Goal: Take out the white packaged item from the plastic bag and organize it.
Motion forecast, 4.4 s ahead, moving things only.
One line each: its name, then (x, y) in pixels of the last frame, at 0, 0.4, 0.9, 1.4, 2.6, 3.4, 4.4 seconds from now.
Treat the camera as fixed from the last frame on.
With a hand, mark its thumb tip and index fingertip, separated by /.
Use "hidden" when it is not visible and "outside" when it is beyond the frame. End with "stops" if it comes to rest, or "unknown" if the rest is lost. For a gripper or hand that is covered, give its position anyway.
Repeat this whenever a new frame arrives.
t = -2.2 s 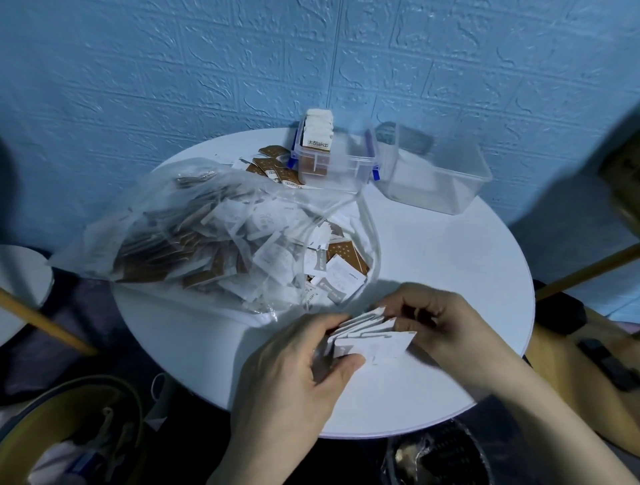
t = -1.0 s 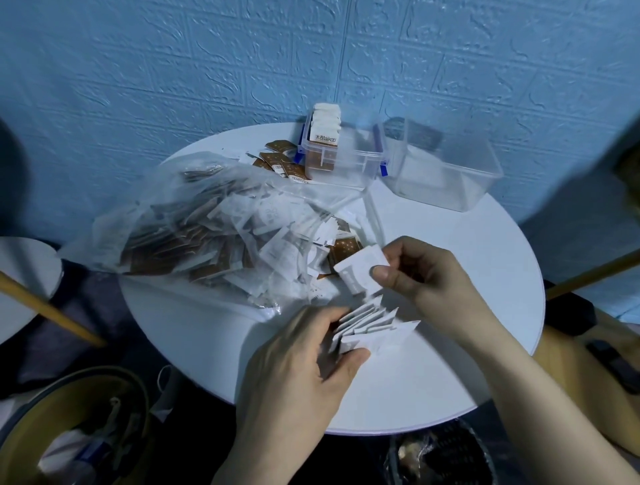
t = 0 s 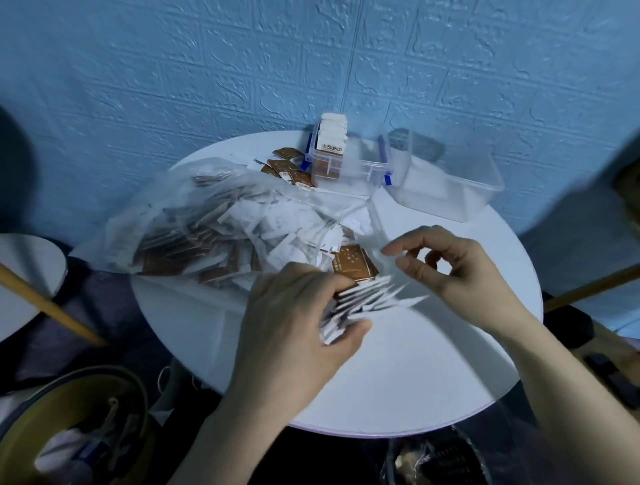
stack of white sachets: (362, 304) (310, 267) (304, 264) (314, 279) (379, 322) (382, 323) (385, 324)
bunch of white sachets: hidden hidden (315, 235) (376, 240) (399, 280) (391, 278) (391, 278)
left hand: (371, 321)/(354, 295) (311, 277)/(290, 260) (306, 273)/(288, 258) (331, 292)/(311, 265) (371, 351)/(375, 308) (374, 351)/(377, 295) (378, 346)/(377, 302)
right hand: (395, 260)/(386, 256) (344, 259)/(321, 231) (337, 245)/(319, 226) (384, 246)/(387, 259) (407, 305)/(412, 270) (412, 315)/(410, 279) (418, 303)/(415, 295)

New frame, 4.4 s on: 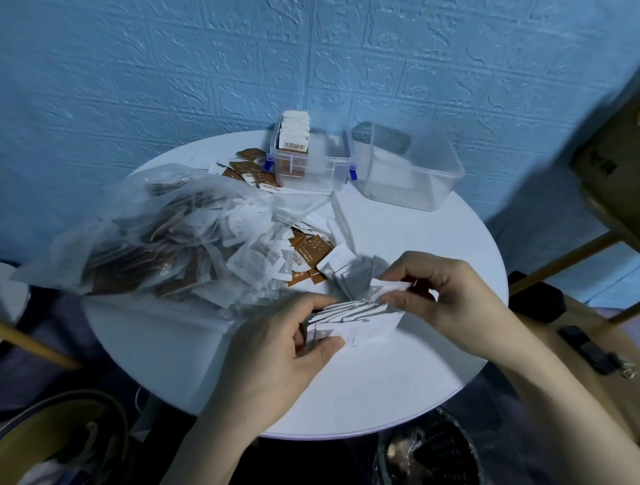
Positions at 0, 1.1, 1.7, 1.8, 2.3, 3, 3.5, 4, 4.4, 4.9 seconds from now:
stack of white sachets: (350, 321) (337, 329) (336, 333) (336, 332) (335, 333) (339, 331) (339, 329) (339, 330) (337, 324) (339, 320)
bunch of white sachets: (352, 271) (352, 271) (352, 276) (351, 276) (346, 273) (346, 273) (353, 281) (342, 262) (359, 265) (360, 298)
left hand: (345, 344)/(341, 300) (356, 359)/(343, 306) (357, 359)/(343, 312) (356, 358)/(343, 312) (354, 360)/(343, 313) (359, 368)/(340, 295) (360, 365)/(337, 312) (360, 363)/(338, 309) (358, 359)/(336, 305) (358, 360)/(333, 271)
right hand: (383, 297)/(378, 289) (398, 286)/(400, 258) (371, 301)/(350, 253) (368, 303)/(348, 259) (390, 290)/(394, 285) (362, 333)/(372, 330) (354, 300)/(359, 265) (343, 272)/(344, 246) (352, 277)/(367, 274) (369, 317)/(351, 300)

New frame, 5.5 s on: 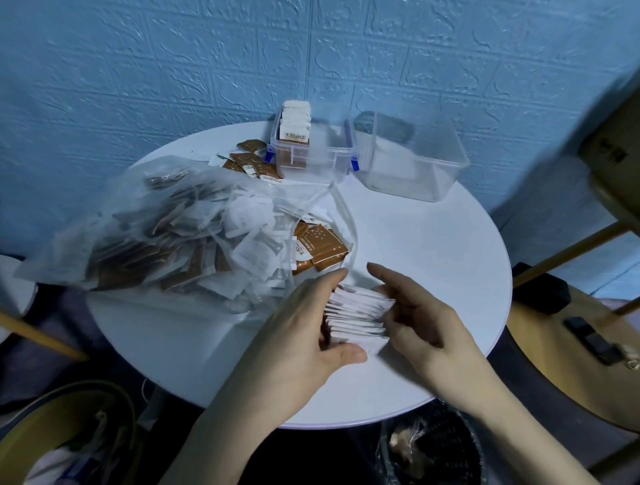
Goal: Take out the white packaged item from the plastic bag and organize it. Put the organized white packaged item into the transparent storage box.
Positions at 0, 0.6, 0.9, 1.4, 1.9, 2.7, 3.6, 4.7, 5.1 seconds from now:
stack of white sachets: (357, 316) (361, 308) (365, 309) (368, 306) (369, 303) (369, 303) (417, 115) (369, 131) (369, 131)
left hand: (366, 351)/(353, 265) (365, 331)/(356, 237) (370, 329)/(341, 232) (359, 326)/(353, 258) (360, 338)/(358, 275) (355, 323)/(333, 323) (386, 164)/(387, 159) (386, 149)/(386, 165) (388, 149)/(386, 165)
right hand: (388, 327)/(363, 272) (354, 345)/(366, 262) (358, 342)/(366, 262) (353, 342)/(356, 283) (357, 338)/(351, 281) (346, 334)/(346, 280) (399, 139)/(407, 114) (360, 144)/(376, 122) (362, 150)/(380, 135)

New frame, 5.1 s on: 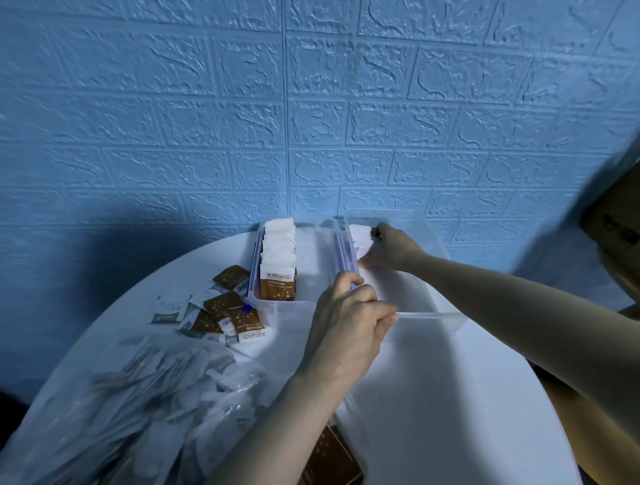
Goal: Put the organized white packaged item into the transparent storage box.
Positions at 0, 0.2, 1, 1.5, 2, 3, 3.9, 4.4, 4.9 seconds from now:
clear plastic bag of sachets: (145, 415) (145, 415) (145, 415) (145, 415) (135, 433) (124, 434) (113, 457) (114, 482) outside
left hand: (395, 308)/(393, 314) (395, 306)/(395, 312) (395, 310)/(392, 315) (343, 465)/(339, 451) outside outside/(210, 445) outside/(213, 444) outside outside
right hand: (357, 262)/(374, 240) (355, 260)/(377, 240) (358, 268)/(380, 254) (391, 345)/(378, 318) outside/(319, 460) outside/(216, 431) outside outside outside/(369, 449)

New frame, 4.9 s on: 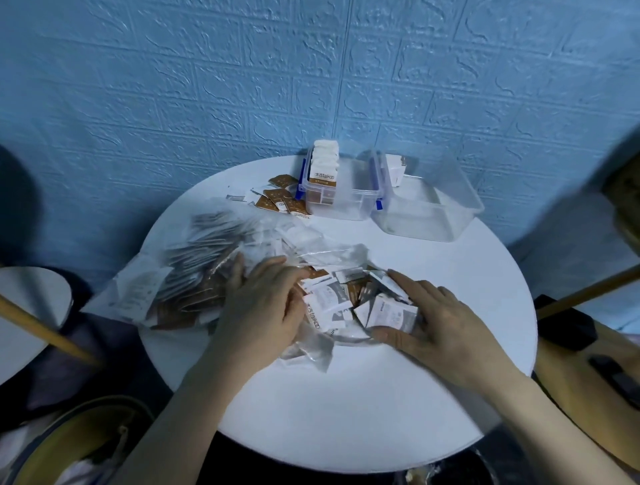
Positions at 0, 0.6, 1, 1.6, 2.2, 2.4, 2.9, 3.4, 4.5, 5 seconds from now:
clear plastic bag of sachets: (218, 272) (229, 276) (234, 282) stops
small stack of white sachets: hidden hidden hidden hidden (352, 352) (353, 352) (348, 348) (357, 363) (352, 368) (368, 361)
white sachet: hidden (395, 362) (399, 393) (399, 393) (399, 384) (401, 385) (413, 376) (394, 383) (406, 366) (428, 377)
left hand: (303, 294)/(306, 284) (358, 336)/(337, 281) (386, 370)/(373, 346) (363, 373)/(374, 357) (363, 368)/(353, 336) (361, 368)/(350, 323) (344, 336)/(341, 337) (348, 347)/(357, 345) (364, 377)/(355, 337) (381, 369)/(371, 338)
right hand: (378, 334)/(383, 268) (402, 368)/(410, 287) (400, 369)/(410, 310) (396, 356)/(391, 321) (381, 404)/(402, 357) (380, 396)/(419, 371) (412, 367)/(408, 352) (400, 370)/(405, 382) (390, 364)/(416, 366) (442, 362)/(440, 374)

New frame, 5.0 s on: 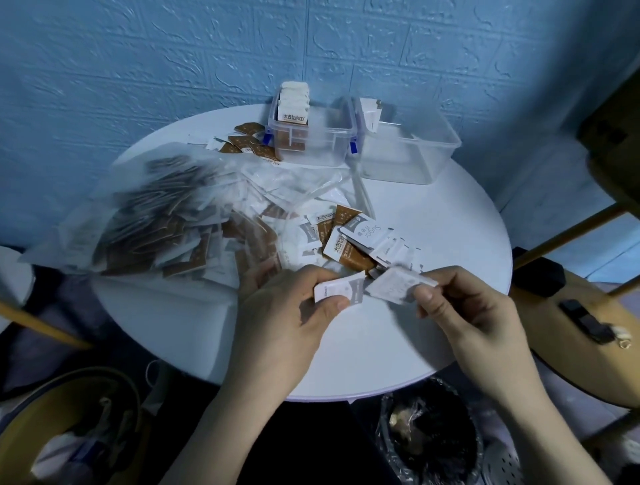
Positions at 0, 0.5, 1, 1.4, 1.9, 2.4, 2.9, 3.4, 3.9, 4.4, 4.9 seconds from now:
small stack of white sachets: (340, 290) (342, 299) (338, 294) (337, 294) (341, 295) (336, 302) (339, 294) (345, 286) (340, 296) (341, 296) (341, 289)
white sachet: (398, 286) (361, 297) hidden hidden hidden hidden hidden hidden hidden hidden hidden
white sachet: (364, 232) (364, 232) (365, 228) (388, 225) (359, 310) hidden hidden hidden hidden hidden hidden
white sachet: hidden hidden hidden (377, 246) (377, 246) (374, 244) (400, 243) (362, 304) hidden hidden hidden
white sachet: hidden hidden hidden hidden hidden hidden hidden (390, 237) (384, 238) (398, 236) (372, 301)
left hand: (353, 294)/(343, 268) (347, 294)/(336, 272) (345, 303)/(337, 281) (342, 302)/(333, 278) (331, 286)/(338, 274) (348, 308)/(340, 276) (351, 304)/(339, 268) (337, 280)/(339, 274) (349, 307)/(339, 272) (348, 308)/(340, 271) (349, 296)/(342, 269)
right hand: (416, 283)/(414, 298) (362, 306)/(383, 312) (352, 237)/(370, 207) (378, 225)/(391, 223) (361, 305)/(379, 320) (382, 244)/(396, 235) (387, 250)/(396, 257) (380, 304)/(386, 323) (384, 242)/(393, 216) (390, 245)/(406, 226) (376, 303)/(401, 309)

